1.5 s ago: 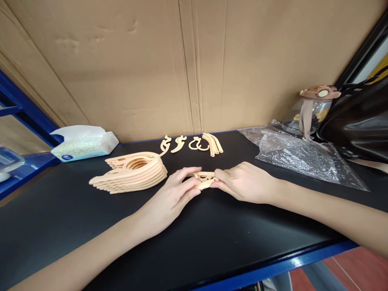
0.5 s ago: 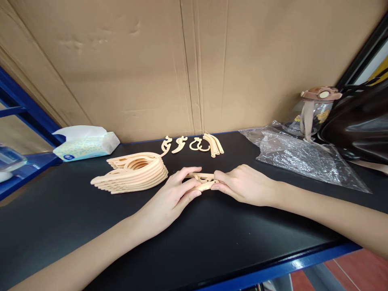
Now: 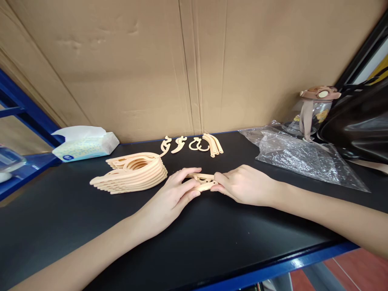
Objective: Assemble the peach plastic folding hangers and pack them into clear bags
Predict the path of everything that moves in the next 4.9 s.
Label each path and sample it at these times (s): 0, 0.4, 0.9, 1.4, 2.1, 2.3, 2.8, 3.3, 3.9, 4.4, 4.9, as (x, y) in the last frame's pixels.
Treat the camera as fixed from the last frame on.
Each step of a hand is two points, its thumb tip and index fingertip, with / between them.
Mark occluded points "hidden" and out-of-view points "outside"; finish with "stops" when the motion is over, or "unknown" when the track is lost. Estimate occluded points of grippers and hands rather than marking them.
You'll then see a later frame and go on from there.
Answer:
left hand: (198, 190)/(206, 190) (197, 190)/(206, 192) (198, 190)/(207, 191) (198, 191)/(208, 189) (198, 190)/(207, 190) (198, 191)/(208, 189) (205, 205)/(208, 177) (205, 202)/(205, 175) (207, 205)/(208, 179) (209, 210)/(205, 169) (207, 207)/(206, 171)
right hand: (213, 188)/(223, 185) (213, 188)/(220, 185) (212, 190)/(218, 187) (212, 189)/(217, 186) (214, 190)/(212, 184) (213, 191)/(212, 184) (211, 218)/(225, 204) (219, 185)/(217, 189) (214, 198)/(208, 189) (213, 213)/(210, 203) (216, 205)/(205, 205)

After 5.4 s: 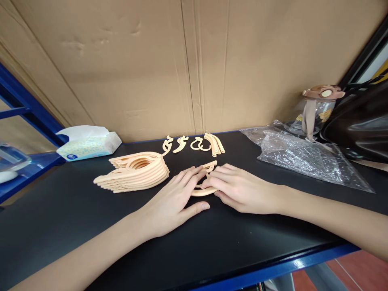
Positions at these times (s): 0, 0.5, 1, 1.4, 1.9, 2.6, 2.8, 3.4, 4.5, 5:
peach folding hanger: (204, 181) (204, 182) (204, 186) (203, 185) (211, 185) (211, 189) (209, 191) (208, 191) (211, 194) (212, 199)
left hand: (210, 205)/(210, 174) (209, 204)/(209, 176) (192, 187)/(205, 181) (185, 186)/(205, 179) (196, 190)/(207, 177) (207, 204)/(206, 176) (211, 208)/(207, 177) (210, 206)/(208, 180) (207, 211)/(210, 175) (203, 211)/(213, 177)
right hand: (217, 193)/(207, 193) (219, 189)/(210, 190) (221, 183)/(209, 182) (221, 181)/(210, 180) (221, 173)/(215, 172) (213, 186)/(210, 179) (212, 205)/(208, 181) (216, 208)/(204, 182) (222, 214)/(206, 176) (219, 168)/(218, 175)

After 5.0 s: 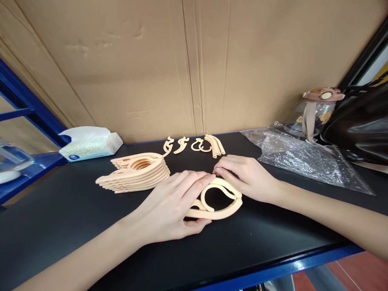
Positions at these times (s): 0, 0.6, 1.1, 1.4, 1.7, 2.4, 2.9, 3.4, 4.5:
peach folding hanger: (213, 200) (145, 150) (138, 159) (138, 161) stops
left hand: (205, 212)/(214, 178) (152, 160)/(147, 138) (138, 166)/(140, 151) (137, 168)/(140, 153) (137, 168)/(141, 152) (138, 170)/(140, 150) (139, 170)/(139, 149) (173, 164)/(171, 139) (198, 195)/(208, 185)
right hand: (220, 169)/(219, 176) (216, 188)/(213, 184) (217, 190)/(213, 185) (216, 189)/(213, 185) (216, 189)/(213, 185) (216, 189)/(213, 184) (217, 190)/(213, 185) (216, 189)/(213, 183) (218, 170)/(215, 152)

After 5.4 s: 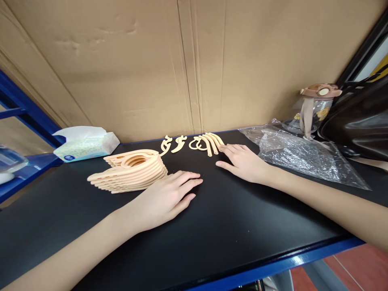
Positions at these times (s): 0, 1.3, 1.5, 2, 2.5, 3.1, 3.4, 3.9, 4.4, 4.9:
curved peach hanger arm: (214, 141) (223, 141) (217, 163) (214, 181) (209, 186) (204, 183) (203, 183) (204, 186) (200, 185) (200, 185)
curved peach hanger arm: (219, 140) (226, 138) (217, 160) (206, 168) (205, 176) (204, 178) (203, 178) (204, 181) (199, 181) (200, 180)
peach hanger hook: (202, 146) (202, 146) (202, 146) (202, 146) (202, 146) (202, 146) (202, 146) (202, 146) (194, 145) (182, 144)
left hand: (193, 195)/(204, 184) (193, 195)/(205, 182) (194, 192)/(207, 172) (193, 190)/(201, 184) (188, 184)/(194, 185) (187, 183)/(192, 180) (186, 184)/(192, 180) (182, 186)/(187, 187) (179, 186)/(184, 187) (180, 186)/(183, 189)
right hand: (217, 162)/(218, 150) (235, 147)/(231, 140) (224, 165)/(212, 160) (219, 169)/(212, 169) (211, 176)/(210, 178) (214, 186)/(212, 182) (212, 186)/(212, 183) (206, 158)/(208, 159) (197, 148)/(200, 150) (188, 148)/(189, 149)

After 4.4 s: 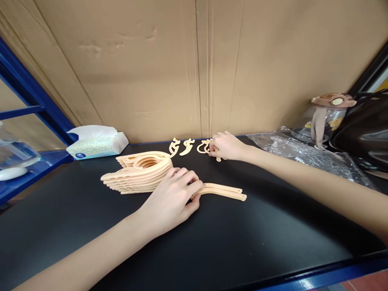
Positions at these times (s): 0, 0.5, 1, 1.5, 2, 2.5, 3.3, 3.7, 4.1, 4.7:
curved peach hanger arm: (220, 192) (220, 192) (224, 201) (226, 210) (226, 211) (224, 213) (226, 215) (228, 215) stops
curved peach hanger arm: (218, 187) (218, 186) (222, 195) (224, 203) (223, 205) (222, 205) (224, 207) stops
peach hanger hook: (209, 149) (198, 148) (201, 175) (194, 182) stops
peach hanger connector pieces: (188, 146) (188, 146) (188, 146) (188, 146) (186, 147) (187, 149) (234, 182) (226, 181) (221, 178) (223, 179)
left hand: (198, 191)/(202, 193) (199, 192)/(201, 194) (204, 202)/(197, 208) (207, 222)/(198, 217) (206, 224)/(197, 219) (204, 224)/(195, 218) (206, 225)/(199, 221) (207, 225)/(197, 221) (208, 224)/(200, 220) (210, 223)/(200, 220)
right hand: (211, 153)/(214, 154) (204, 152)/(205, 154) (213, 179)/(213, 182) (201, 194)/(205, 195) (189, 157)/(186, 151) (184, 164)/(182, 163) (237, 181)/(236, 180) (220, 188)/(223, 183) (224, 184)/(223, 183) (228, 177)/(224, 180)

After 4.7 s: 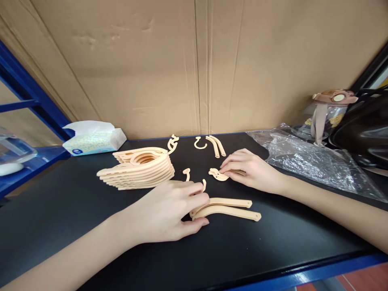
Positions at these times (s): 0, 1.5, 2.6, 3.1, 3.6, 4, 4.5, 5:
peach hanger hook: (193, 180) (193, 180) (200, 188) (199, 187) (210, 191) (220, 204) (217, 195) (213, 187)
left hand: (205, 218)/(196, 215) (206, 218)/(198, 215) (192, 190)/(196, 193) (196, 191)/(195, 194) (208, 203)/(206, 205) (211, 214)/(218, 211) (205, 199)/(205, 202) (206, 191)/(199, 197)
right hand: (225, 173)/(221, 176) (225, 178)/(220, 176) (230, 180)/(226, 180) (229, 181)/(226, 181) (229, 184)/(211, 172) (227, 190)/(216, 183) (227, 187)/(231, 190) (231, 183)/(232, 187)

